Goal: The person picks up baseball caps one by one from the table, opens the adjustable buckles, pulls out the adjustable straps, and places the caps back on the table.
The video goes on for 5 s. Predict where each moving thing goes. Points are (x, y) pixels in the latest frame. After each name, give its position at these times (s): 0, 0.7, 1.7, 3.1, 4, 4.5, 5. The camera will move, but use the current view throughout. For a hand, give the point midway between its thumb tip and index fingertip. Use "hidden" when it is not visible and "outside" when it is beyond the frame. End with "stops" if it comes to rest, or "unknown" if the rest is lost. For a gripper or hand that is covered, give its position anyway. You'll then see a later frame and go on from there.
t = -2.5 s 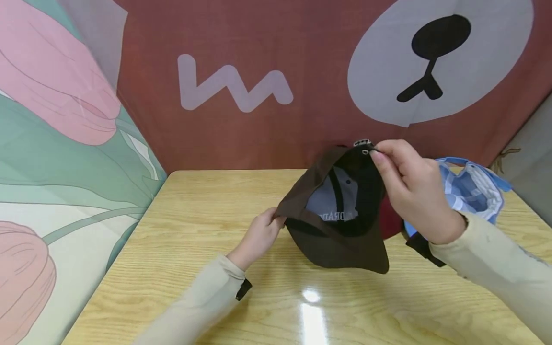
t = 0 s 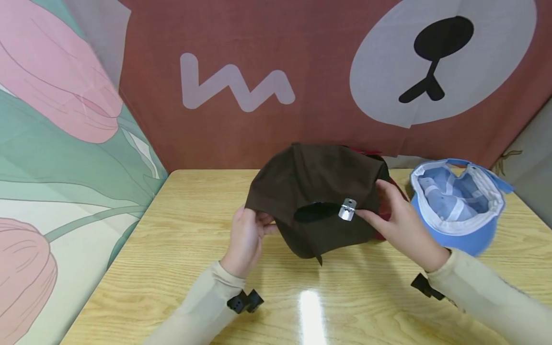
dark brown baseball cap: (317, 196) (311, 194) (290, 203) (260, 200) (247, 199) stops
left hand: (269, 198) (265, 197) (240, 191) (257, 203) (264, 207) (271, 209) (269, 210)
right hand: (366, 198) (360, 228) (329, 231) (288, 220) (303, 231) (348, 230) (362, 231)

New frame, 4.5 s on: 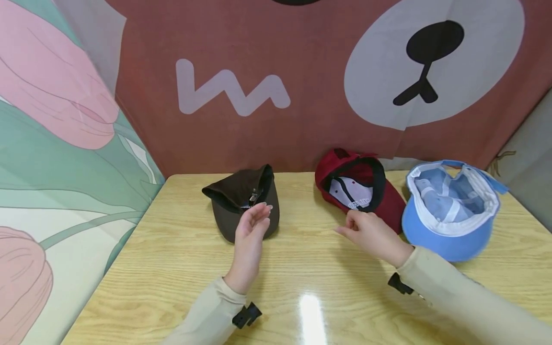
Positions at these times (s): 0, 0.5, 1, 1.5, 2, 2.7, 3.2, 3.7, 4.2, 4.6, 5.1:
dark red baseball cap: (358, 194) (358, 194) (358, 194) (346, 200) (341, 204) (341, 206) (341, 206) (341, 206) (342, 205) (348, 206) (349, 203)
right hand: (345, 232) (359, 233) (362, 234) (343, 242) (335, 247) (366, 210) (380, 208) (377, 214) (378, 210) (387, 204) (395, 200)

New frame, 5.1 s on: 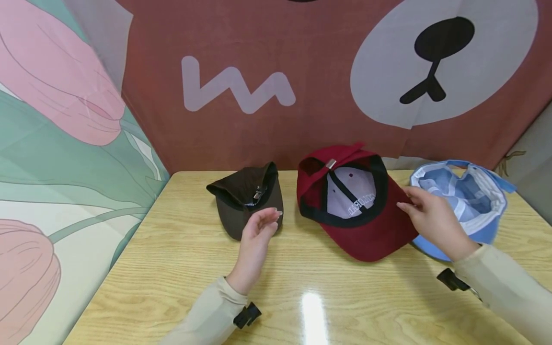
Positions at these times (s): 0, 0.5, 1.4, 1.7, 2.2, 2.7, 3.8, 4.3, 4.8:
dark red baseball cap: (354, 201) (354, 201) (344, 199) (339, 197) (334, 202) (329, 210) (321, 213) (332, 216) (348, 220)
left hand: (277, 217) (282, 216) (297, 212) (304, 213) (295, 200) (296, 179) (317, 170) (328, 178) (331, 178)
right hand: (400, 199) (406, 199) (407, 196) (405, 195) (393, 196) (380, 208) (337, 174) (344, 162) (351, 159)

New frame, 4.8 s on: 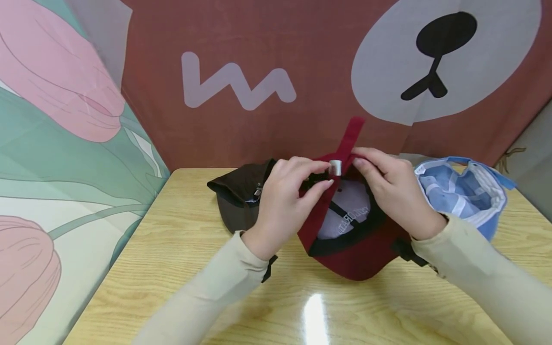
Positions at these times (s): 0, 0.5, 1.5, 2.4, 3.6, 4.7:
dark red baseball cap: (349, 217) (349, 228) (342, 225) (334, 220) (334, 222) (336, 225)
left hand: (332, 175) (336, 180) (325, 189) (322, 165) (328, 174) (330, 177)
right hand: (352, 156) (346, 169) (343, 171) (343, 173) (351, 178) (355, 177)

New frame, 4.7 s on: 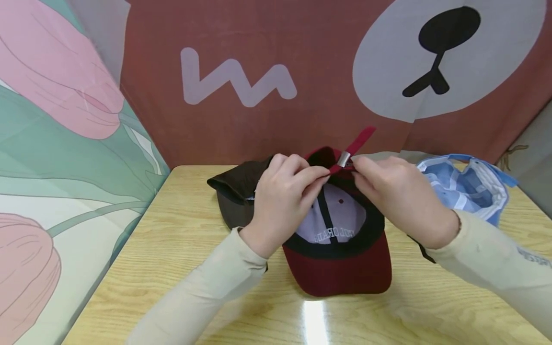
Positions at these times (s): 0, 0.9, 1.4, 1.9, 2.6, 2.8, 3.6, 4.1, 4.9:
dark red baseball cap: (336, 223) (339, 223) (341, 222) (341, 222) (345, 228) (345, 230) (344, 226) (341, 213) (342, 217)
right hand: (356, 175) (359, 173) (361, 171) (361, 173) (361, 175) (363, 176) (365, 173) (363, 166) (367, 163)

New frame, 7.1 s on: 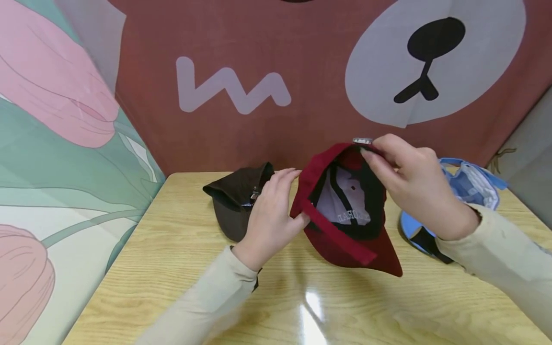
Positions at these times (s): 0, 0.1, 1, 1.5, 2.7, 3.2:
dark red baseball cap: (345, 209) (342, 211) (333, 209) (324, 192) (321, 176) (327, 176)
left hand: (305, 191) (303, 193) (281, 200) (283, 189) (273, 176) (275, 173)
right hand: (369, 159) (371, 159) (380, 161) (376, 178) (373, 191) (370, 219)

